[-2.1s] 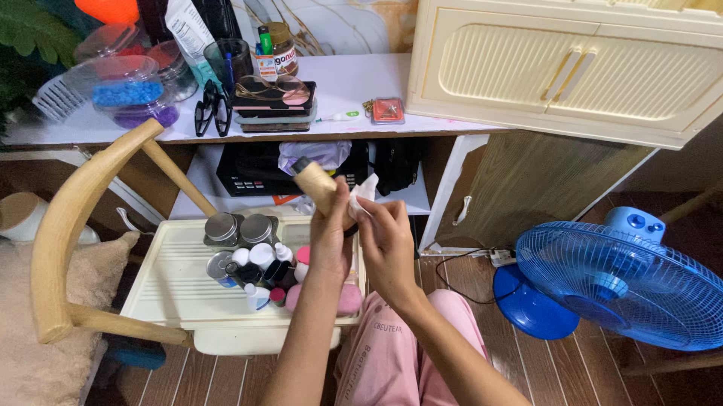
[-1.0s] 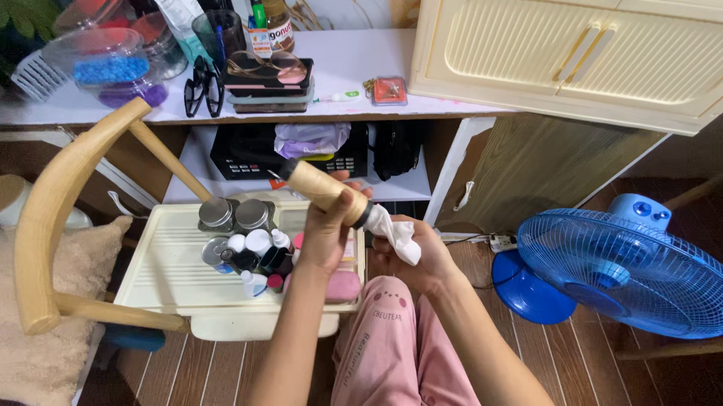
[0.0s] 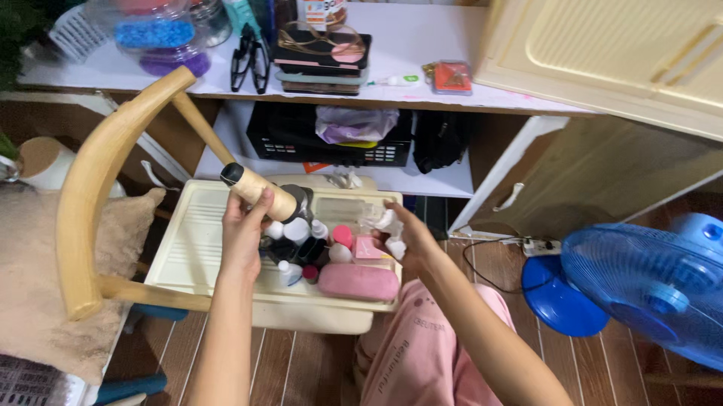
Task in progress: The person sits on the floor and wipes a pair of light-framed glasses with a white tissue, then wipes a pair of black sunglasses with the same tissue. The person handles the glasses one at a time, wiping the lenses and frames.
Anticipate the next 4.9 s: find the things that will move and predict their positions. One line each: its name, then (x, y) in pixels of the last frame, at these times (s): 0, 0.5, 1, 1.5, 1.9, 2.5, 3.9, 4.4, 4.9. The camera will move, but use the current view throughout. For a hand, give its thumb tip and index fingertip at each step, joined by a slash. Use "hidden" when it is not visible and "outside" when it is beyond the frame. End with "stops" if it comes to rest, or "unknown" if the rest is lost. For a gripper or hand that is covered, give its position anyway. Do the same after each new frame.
beige bottle with black cap: (259, 192) (215, 208) (231, 222) stops
white tissue: (390, 230) (305, 233) (293, 244) (319, 222) (365, 206) (415, 175) (472, 110) (533, 178) (565, 265)
light-framed glasses: (321, 43) (321, 43) (321, 43) (321, 43) (321, 43) (321, 43) (371, 22) (499, 124) (550, 195)
left hand: (268, 192)/(261, 181) (234, 210)/(211, 201) (247, 225)/(229, 220) (246, 214)/(205, 200) (249, 161)/(209, 152) (310, 89)/(283, 82) (369, 40)/(372, 32) (479, 162)/(506, 150) (514, 221)/(512, 203)
right hand: (395, 206)/(384, 205) (299, 223)/(299, 208) (287, 231)/(287, 205) (312, 203)/(313, 199) (353, 180)/(357, 177) (412, 147)/(407, 143) (485, 90)/(469, 77) (557, 148)/(530, 157) (572, 239)/(544, 230)

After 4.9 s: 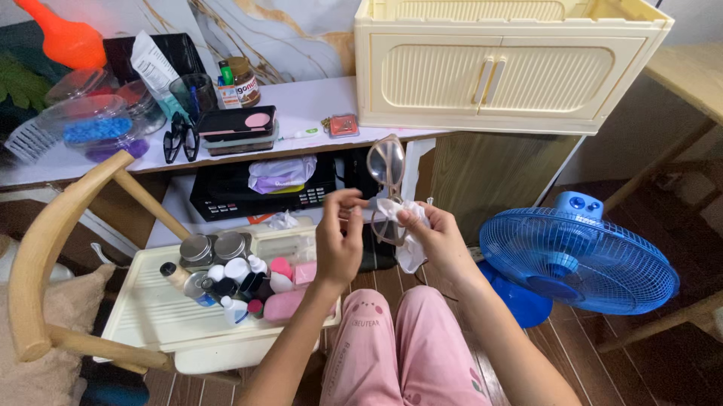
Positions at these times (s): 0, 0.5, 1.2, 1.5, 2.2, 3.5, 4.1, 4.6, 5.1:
white tissue: (408, 233) (399, 245) (401, 224) (394, 224) (395, 226) (406, 208) (413, 200) (378, 242) (403, 195)
light-framed glasses: (386, 187) (355, 206) (346, 197) (359, 191) (349, 195) (352, 200) (370, 215) (341, 195) (342, 197)
left hand: (358, 208)/(357, 197) (366, 213)/(378, 215) (363, 210)/(368, 213) (392, 219)/(388, 206) (388, 224)/(380, 215) (352, 201)/(371, 208) (352, 204)/(367, 225) (339, 198)/(357, 204) (351, 199)/(368, 194)
right hand: (402, 213)/(392, 213) (385, 231)/(380, 235) (407, 208)/(410, 202) (408, 215)/(406, 203) (407, 203)/(401, 200) (405, 210)/(405, 202) (410, 206)/(410, 193) (394, 243)/(380, 230) (410, 222)/(405, 197)

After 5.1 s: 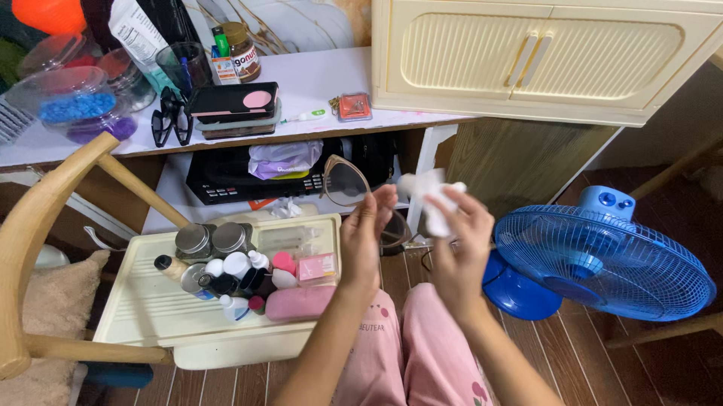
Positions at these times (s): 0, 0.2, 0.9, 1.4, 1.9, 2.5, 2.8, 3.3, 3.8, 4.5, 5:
white tissue: (429, 198) (397, 214) (415, 218) (418, 252) (431, 249) (435, 251) (439, 249) (448, 257) (454, 246) (538, 204) (477, 226)
light-framed glasses: (358, 196) (361, 185) (363, 192) (374, 187) (397, 194) (397, 225) (396, 221) (411, 238) (402, 227) (462, 192) (451, 202)
left hand: (369, 199)/(387, 192) (373, 196)/(397, 180) (362, 190)/(401, 187) (384, 200)/(409, 188) (395, 209)/(406, 192) (404, 252)/(414, 211) (384, 243)/(402, 203) (398, 250)/(424, 207) (387, 256)/(408, 204) (441, 230)/(430, 188) (443, 239)/(425, 200)
right hand: (436, 230)/(432, 202) (400, 245)/(398, 211) (421, 258)/(416, 217) (431, 250)/(425, 222) (435, 234)/(424, 231) (437, 225)/(437, 225) (450, 231)/(444, 219) (437, 235)/(448, 229) (469, 234)/(464, 224) (544, 178)/(530, 169) (486, 206)/(473, 189)

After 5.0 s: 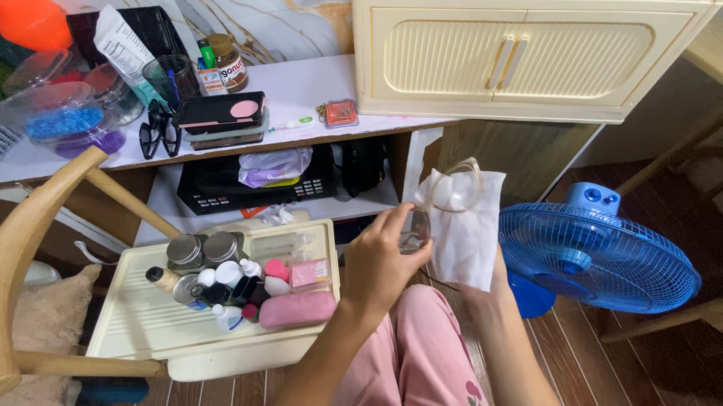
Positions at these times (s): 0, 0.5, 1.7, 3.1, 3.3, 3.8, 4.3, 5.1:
white tissue: (464, 228) (446, 212) (461, 210) (471, 226) (484, 216) (472, 226) (511, 214) (489, 208)
light-framed glasses: (436, 205) (466, 195) (425, 228) (451, 215) (442, 229) (444, 221) (446, 233) (440, 234)
left hand: (429, 241)/(410, 204) (428, 249)/(416, 213) (415, 259)/(411, 218) (429, 267)/(428, 227) (432, 268)/(429, 225) stops
right hand: (472, 208)/(459, 192) (453, 216)/(446, 206) (473, 202)/(464, 197) (463, 228)/(468, 213) (496, 213)/(487, 201) (460, 234)/(467, 214) (518, 209)/(510, 195) (491, 191)/(485, 182)

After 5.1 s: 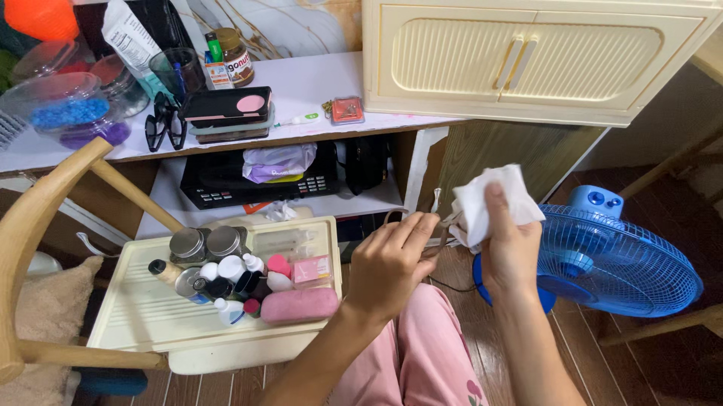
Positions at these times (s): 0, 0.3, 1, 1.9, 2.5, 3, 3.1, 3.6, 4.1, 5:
white tissue: (493, 204) (475, 214) (504, 209) (505, 206) (497, 203) (476, 228) (481, 229) (497, 218) (469, 221) (493, 200)
light-framed glasses: (443, 230) (450, 214) (445, 212) (441, 215) (441, 223) (452, 208) (456, 209) (443, 226) (424, 220) (442, 232)
left hand: (432, 261)/(432, 216) (434, 254)/(428, 213) (432, 244)/(419, 208) (426, 245)/(414, 206) (428, 255)/(421, 214) (436, 244)/(421, 203) (437, 250)/(424, 207) (427, 253)/(422, 217) (433, 247)/(429, 204) (454, 252)/(429, 202)
right hand: (495, 187)/(489, 178) (463, 211)/(465, 196) (518, 195)/(510, 180) (498, 196)/(499, 181) (487, 196)/(497, 173) (453, 232)/(465, 210) (458, 231)/(468, 211) (502, 205)/(495, 192) (478, 210)/(468, 196) (511, 185)/(501, 174)

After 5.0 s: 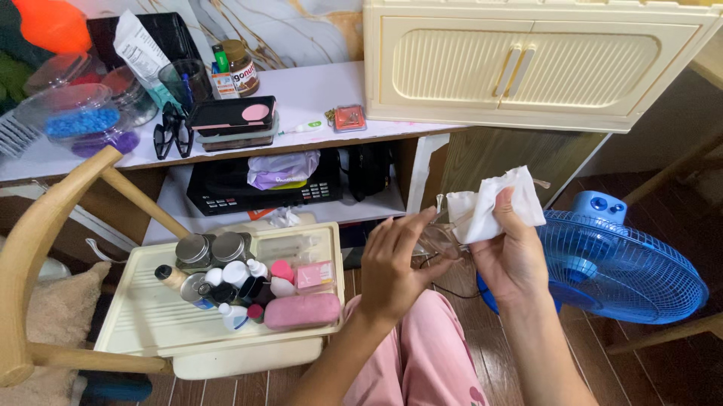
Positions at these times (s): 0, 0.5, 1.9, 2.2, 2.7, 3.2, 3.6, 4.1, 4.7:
white tissue: (494, 205) (461, 221) (510, 219) (477, 257) (443, 254) (468, 250) (483, 227) (409, 263) (416, 284)
light-framed glasses: (443, 237) (459, 197) (394, 221) (396, 228) (401, 250) (388, 233) (374, 238) (387, 236) (389, 228)
left hand: (455, 256)/(430, 207) (435, 245)/(426, 206) (378, 244)/(392, 195) (375, 248)/(401, 199) (385, 265)/(424, 224) (372, 255)/(398, 207) (353, 248)/(368, 197) (372, 252)/(395, 208) (371, 231)/(401, 185)
right hand: (511, 191)/(502, 179) (453, 218)/(448, 202) (517, 202)/(501, 198) (475, 251)/(459, 246) (432, 251)/(429, 254) (456, 243)/(450, 242) (491, 210)/(472, 204) (429, 236)/(404, 227) (403, 291)/(393, 275)

